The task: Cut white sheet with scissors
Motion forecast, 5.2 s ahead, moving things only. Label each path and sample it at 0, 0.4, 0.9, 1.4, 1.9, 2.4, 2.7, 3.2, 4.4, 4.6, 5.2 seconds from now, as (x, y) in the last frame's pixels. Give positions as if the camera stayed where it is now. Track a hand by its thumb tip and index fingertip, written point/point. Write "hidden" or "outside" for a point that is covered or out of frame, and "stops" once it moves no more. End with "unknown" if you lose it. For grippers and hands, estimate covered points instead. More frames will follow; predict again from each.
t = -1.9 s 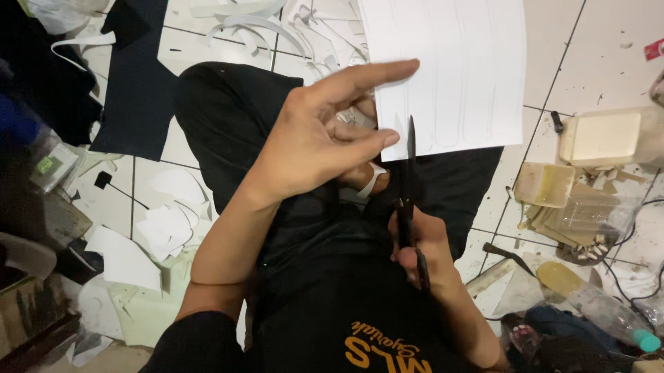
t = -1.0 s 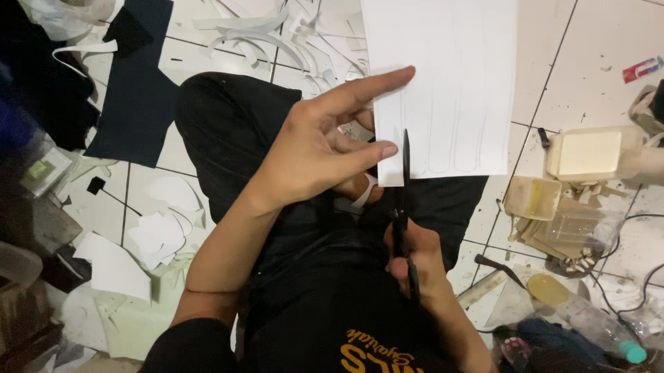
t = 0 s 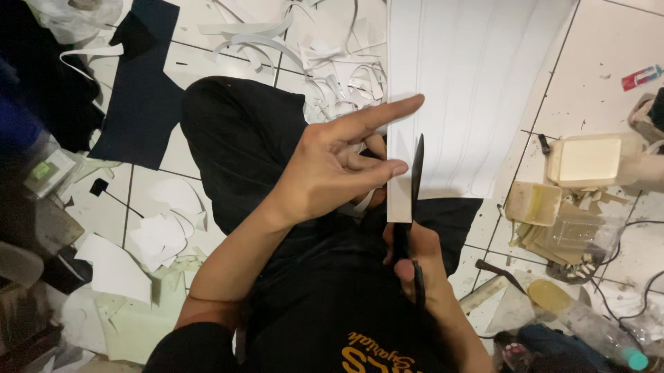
black scissors: (413, 212) (410, 214) (416, 214) (412, 210) (413, 210) (410, 206) (412, 207) (412, 203) (427, 199) (424, 199) (420, 211)
white sheet with traced outlines: (467, 95) (462, 98) (462, 116) (448, 116) (459, 127) (449, 131) (453, 140) (423, 133) (436, 151) (429, 142) hidden
left hand: (404, 169)/(413, 99) (403, 169)/(410, 101) (406, 182)/(414, 111) (401, 170)/(399, 89) (401, 178)/(406, 113) (399, 153)/(397, 88) (401, 174)/(401, 110) (398, 180)/(402, 119) (413, 155)/(408, 164) (408, 153)/(404, 162) (403, 150)/(401, 153)
right hand: (412, 270)/(390, 251) (408, 269)/(394, 253) (415, 275)/(385, 244) (404, 265)/(391, 253) (409, 268)/(381, 232) (404, 264)/(387, 230) (413, 261)/(384, 229) (406, 260)/(387, 237) (437, 263)/(395, 235) (441, 265)/(404, 241) (440, 274)/(407, 263)

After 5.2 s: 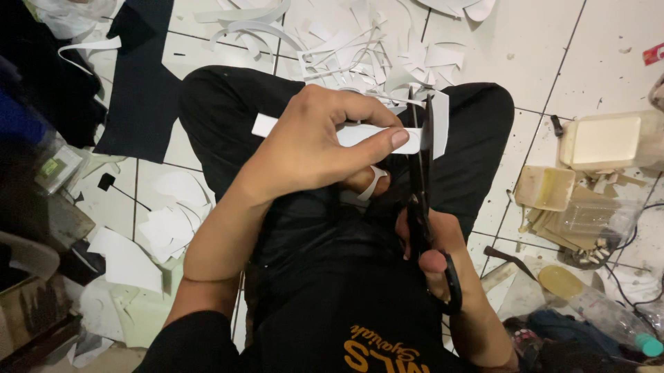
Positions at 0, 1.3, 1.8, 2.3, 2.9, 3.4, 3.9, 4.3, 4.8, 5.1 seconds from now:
black scissors: (422, 199) (418, 175) (417, 187) (405, 196) (416, 192) (420, 192) (417, 192) (415, 196) (415, 191) (411, 191)
narrow white strip: (348, 135) (340, 72) (387, 56) (380, 38) (406, 59) (405, 56) (411, 52) (407, 47) (412, 39) (406, 38)
left hand: (401, 136)/(400, 139) (406, 134)/(391, 106) (409, 137)/(406, 80) (396, 115)/(396, 48) (412, 149)/(418, 74) (416, 148)/(418, 73) (414, 154)/(423, 74) (411, 147)/(418, 65) (410, 147)/(415, 62) (410, 146)/(412, 52)
right hand: (442, 265)/(410, 252) (416, 238)/(385, 211) (429, 260)/(399, 235) (427, 263)/(374, 225) (433, 269)/(377, 210) (437, 271)/(383, 217) (429, 270)/(389, 227) (417, 266)/(394, 235) (416, 257)/(395, 230) (408, 252)/(396, 237)

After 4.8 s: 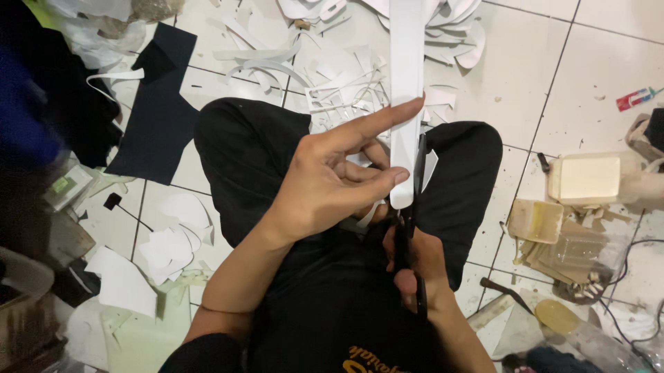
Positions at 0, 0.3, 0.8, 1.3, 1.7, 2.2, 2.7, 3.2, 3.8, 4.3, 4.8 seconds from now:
black scissors: (411, 218) (407, 218) (414, 222) (414, 224) (413, 225) (415, 222) (412, 220) (415, 210) (419, 205) (420, 203) (415, 205)
narrow white strip: (407, 88) (402, 87) (406, 124) (401, 141) (403, 152) (407, 176) (405, 179) (408, 199) (402, 219) (407, 209) (396, 169)
left hand: (405, 176)/(409, 106) (405, 175)/(407, 98) (405, 172)/(410, 108) (402, 159)/(407, 96) (404, 168)/(408, 108) (406, 169)/(406, 109) (408, 162)/(402, 91) (411, 174)/(409, 113) (413, 191)/(412, 131) (415, 166)/(398, 180) (410, 150)/(405, 163)
right hand: (411, 278)/(392, 255) (404, 273)/(393, 261) (398, 264)/(390, 255) (389, 264)/(391, 257) (393, 259)/(390, 250) (390, 246)/(392, 246) (391, 245)/(392, 243) (402, 236)/(395, 240) (412, 260)/(383, 210) (414, 263)/(380, 219) (420, 267)/(397, 247)

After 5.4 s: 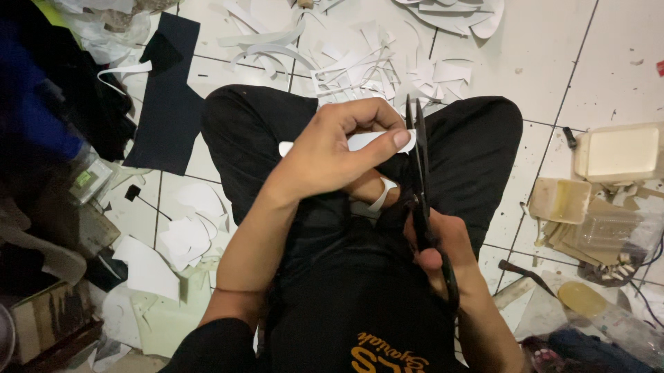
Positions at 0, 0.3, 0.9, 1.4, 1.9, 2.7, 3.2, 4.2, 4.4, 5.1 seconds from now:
black scissors: (421, 197) (416, 190) (469, 176) (455, 176) (474, 142) (437, 202) (412, 189) (486, 148) (463, 141) (401, 212)
white sheet with traced outlines: hidden hidden (362, 127) (362, 127) (417, 149) (308, 61) (340, 80) (329, 137) (367, 142) (397, 66)
narrow white strip: (358, 143) (360, 148) (325, 133) hidden hidden hidden hidden hidden hidden hidden
left hand: (403, 135)/(399, 140) (404, 152)/(402, 154) (329, 115)/(336, 101) (304, 73)/(287, 65) (378, 173)/(382, 168) (336, 92)/(333, 63) (366, 140)/(359, 99) (334, 85)/(320, 70) (340, 83)/(311, 43) (370, 125)/(366, 71)
right hand: (432, 258)/(420, 248) (431, 262)/(402, 243) (458, 199)/(459, 213) (455, 185)/(443, 211) (422, 177)/(437, 165) (472, 186)/(434, 181) (423, 238)/(395, 214) (427, 205)/(436, 174) (404, 202)/(422, 179) (397, 255)/(382, 218)

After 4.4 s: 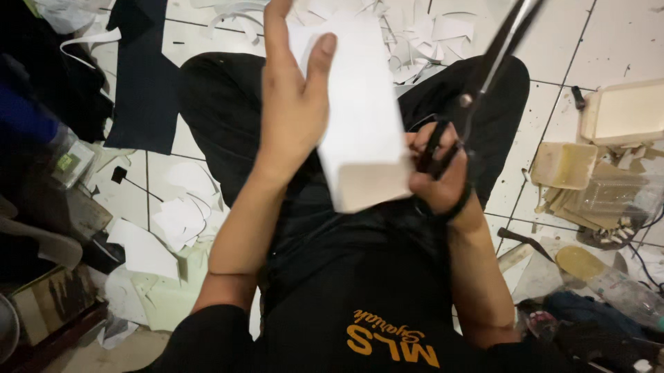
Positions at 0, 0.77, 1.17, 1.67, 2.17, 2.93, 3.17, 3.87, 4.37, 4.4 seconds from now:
black scissors: (467, 104) (399, 185) (406, 177) (412, 181) (414, 183) (416, 182) (414, 181) (415, 179) (420, 185) (419, 184)
white sheet with traced outlines: (358, 109) (390, 3) (429, 19) (440, 26) (448, 25) (455, 9) (451, 9) (450, 11) (456, 22) (455, 23)
left hand: (325, 40)/outside (361, 89)/(353, 21) (396, 124)/(397, 50) (402, 133)/(404, 57) (404, 135)/(407, 55) (403, 140)/(407, 55) (404, 137)/(404, 47) (402, 135)/(403, 56) (401, 145)/(402, 64) (401, 146)/(401, 66)
right hand: (402, 175)/(421, 149) (396, 231)/(379, 192) (414, 236)/(385, 196) (420, 241)/(393, 205) (413, 237)/(396, 214) (416, 236)/(399, 216) (406, 226)/(400, 216) (413, 235)/(399, 218) (411, 240)/(394, 215) (413, 241)/(392, 211)

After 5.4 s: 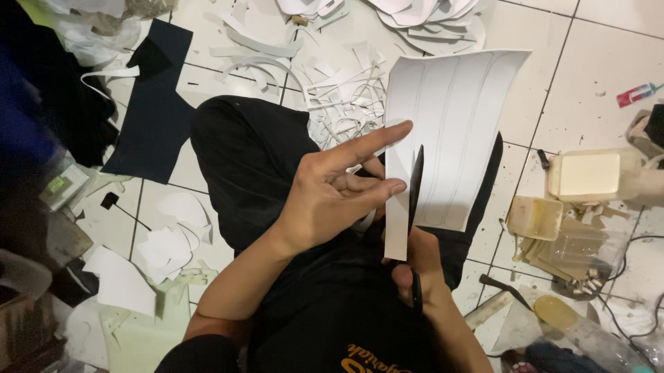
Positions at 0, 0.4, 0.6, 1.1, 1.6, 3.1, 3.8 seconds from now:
black scissors: (411, 223) (410, 220) (411, 218) (409, 213) (413, 213) (413, 177) (414, 165)
white sheet with traced outlines: (448, 137) (444, 133) (447, 148) (439, 146) (442, 152) (432, 152) (435, 148)
left hand: (399, 190)/(402, 127) (400, 187)/(399, 115) (398, 173)/(397, 111) (396, 179)/(395, 118) (400, 176)/(398, 113) (403, 131)/(399, 133) (403, 126)/(402, 131)
right hand: (412, 279)/(386, 251) (404, 276)/(391, 261) (405, 255)/(390, 254) (391, 259)/(390, 262) (408, 264)/(372, 220) (412, 223)/(386, 220) (422, 207)/(390, 210)

